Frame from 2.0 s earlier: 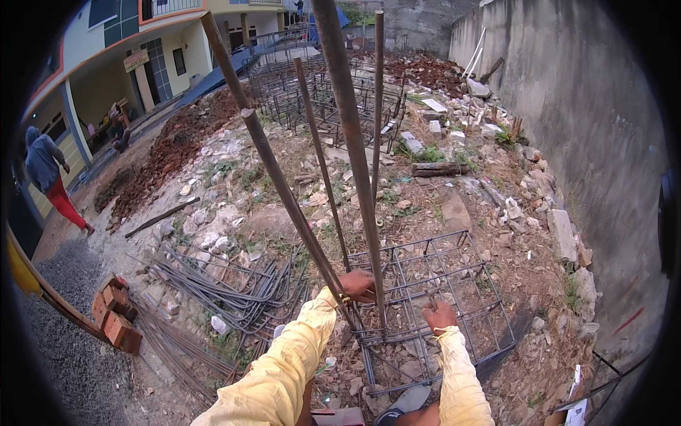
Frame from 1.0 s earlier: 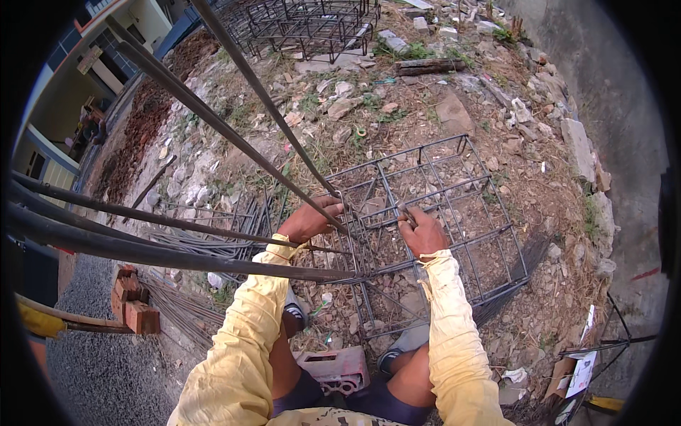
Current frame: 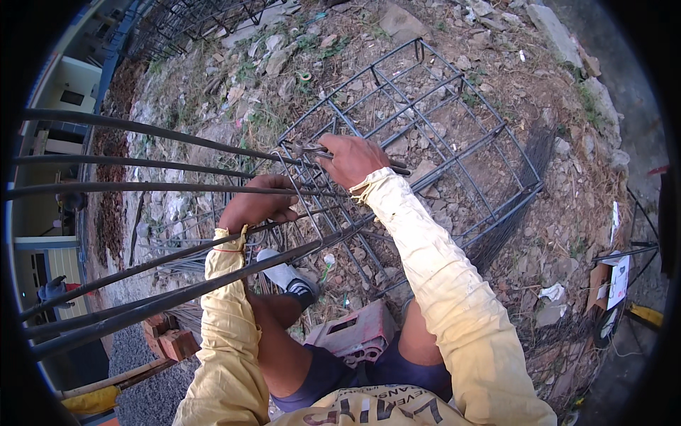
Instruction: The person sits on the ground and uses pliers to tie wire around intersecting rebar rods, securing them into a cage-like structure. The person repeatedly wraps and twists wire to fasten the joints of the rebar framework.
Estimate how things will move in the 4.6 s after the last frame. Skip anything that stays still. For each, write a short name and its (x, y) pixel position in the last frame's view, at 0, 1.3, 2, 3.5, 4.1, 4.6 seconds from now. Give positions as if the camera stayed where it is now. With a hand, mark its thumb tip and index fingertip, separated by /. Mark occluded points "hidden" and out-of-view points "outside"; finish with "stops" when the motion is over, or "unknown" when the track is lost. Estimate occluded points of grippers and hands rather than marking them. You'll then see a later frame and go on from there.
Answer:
metal pliers with yellow-black handles: (322, 153) (321, 184) (319, 177) (336, 172) (326, 183) (334, 172)
thin tie wire: hidden (307, 201) (309, 204) (308, 190) (309, 194) (310, 187)
left hand: (294, 198)/(294, 196) (304, 206)/(308, 211) (298, 220)/(306, 213) (287, 208)/(288, 201) (294, 206)/(299, 199) (303, 198)/(299, 179)
right hand: (322, 162)/(326, 148) (319, 218)/(314, 176) (318, 227)/(313, 194) (323, 182)/(332, 179) (316, 201)/(323, 189) (323, 196)/(328, 184)

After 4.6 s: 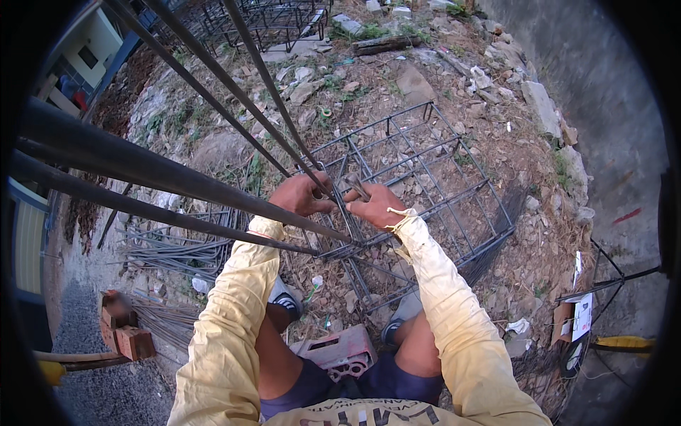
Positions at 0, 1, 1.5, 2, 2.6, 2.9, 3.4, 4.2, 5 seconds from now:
metal pliers with yellow-black handles: (361, 191) (356, 182) (364, 201) (352, 172) (388, 210) (448, 246) (385, 185) (364, 191) (381, 205)
thin tie wire: (337, 199) hidden hidden hidden (357, 200) (339, 192) (337, 197) (337, 200) (348, 202)
left hand: (329, 207)/(328, 191) (345, 200)/(345, 192) (348, 197)/(345, 193) (339, 202)/(343, 199) (342, 201)/(344, 188) (329, 204)/(334, 188) (329, 205)/(323, 190) (329, 207)/(320, 190) (336, 208)/(338, 193)
right hand: (350, 207)/(351, 200) (346, 189)/(356, 189) (357, 211)/(361, 203) (347, 184)/(352, 172) (377, 206)/(381, 214) (437, 231)/(435, 236) (414, 198)/(404, 186) (403, 189)/(391, 188) (395, 222)/(411, 220)

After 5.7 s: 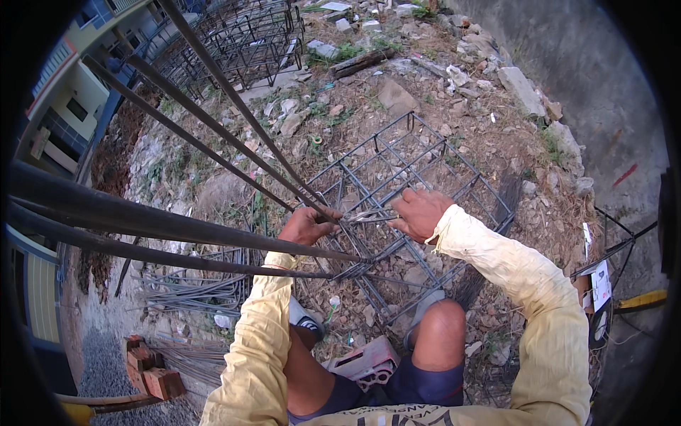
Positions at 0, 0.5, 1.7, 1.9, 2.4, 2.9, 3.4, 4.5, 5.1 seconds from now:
right hand: (395, 223)/(401, 209) (407, 227)/(400, 205) (405, 205)/(407, 191) (408, 230)/(416, 213) (404, 225)/(412, 205) (397, 224)/(421, 212) (399, 218)/(410, 197) (400, 218)/(401, 193) (412, 241)/(416, 237)

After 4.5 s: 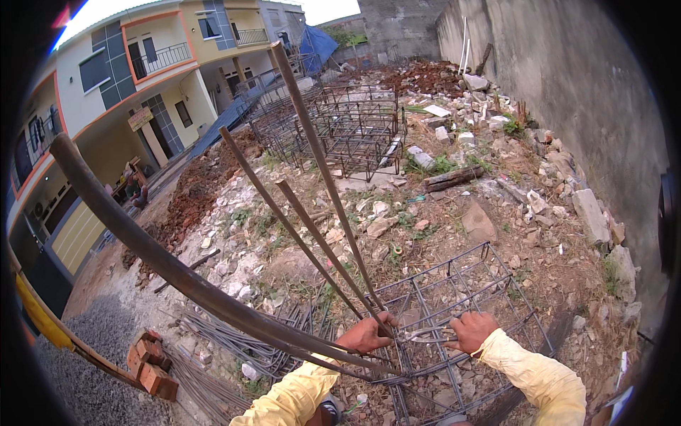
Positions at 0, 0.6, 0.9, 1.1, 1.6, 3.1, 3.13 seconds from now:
left hand: (391, 342)/(393, 327) (390, 342)/(393, 328) (379, 332)/(384, 318) (384, 317)/(385, 313) (390, 308)/(396, 316) stops
right hand: (446, 345)/(454, 323) (450, 367)/(455, 364) (451, 349)/(451, 326) (445, 345)/(452, 346) (447, 352)/(449, 357) (439, 357)/(442, 356) (438, 357)/(443, 357)

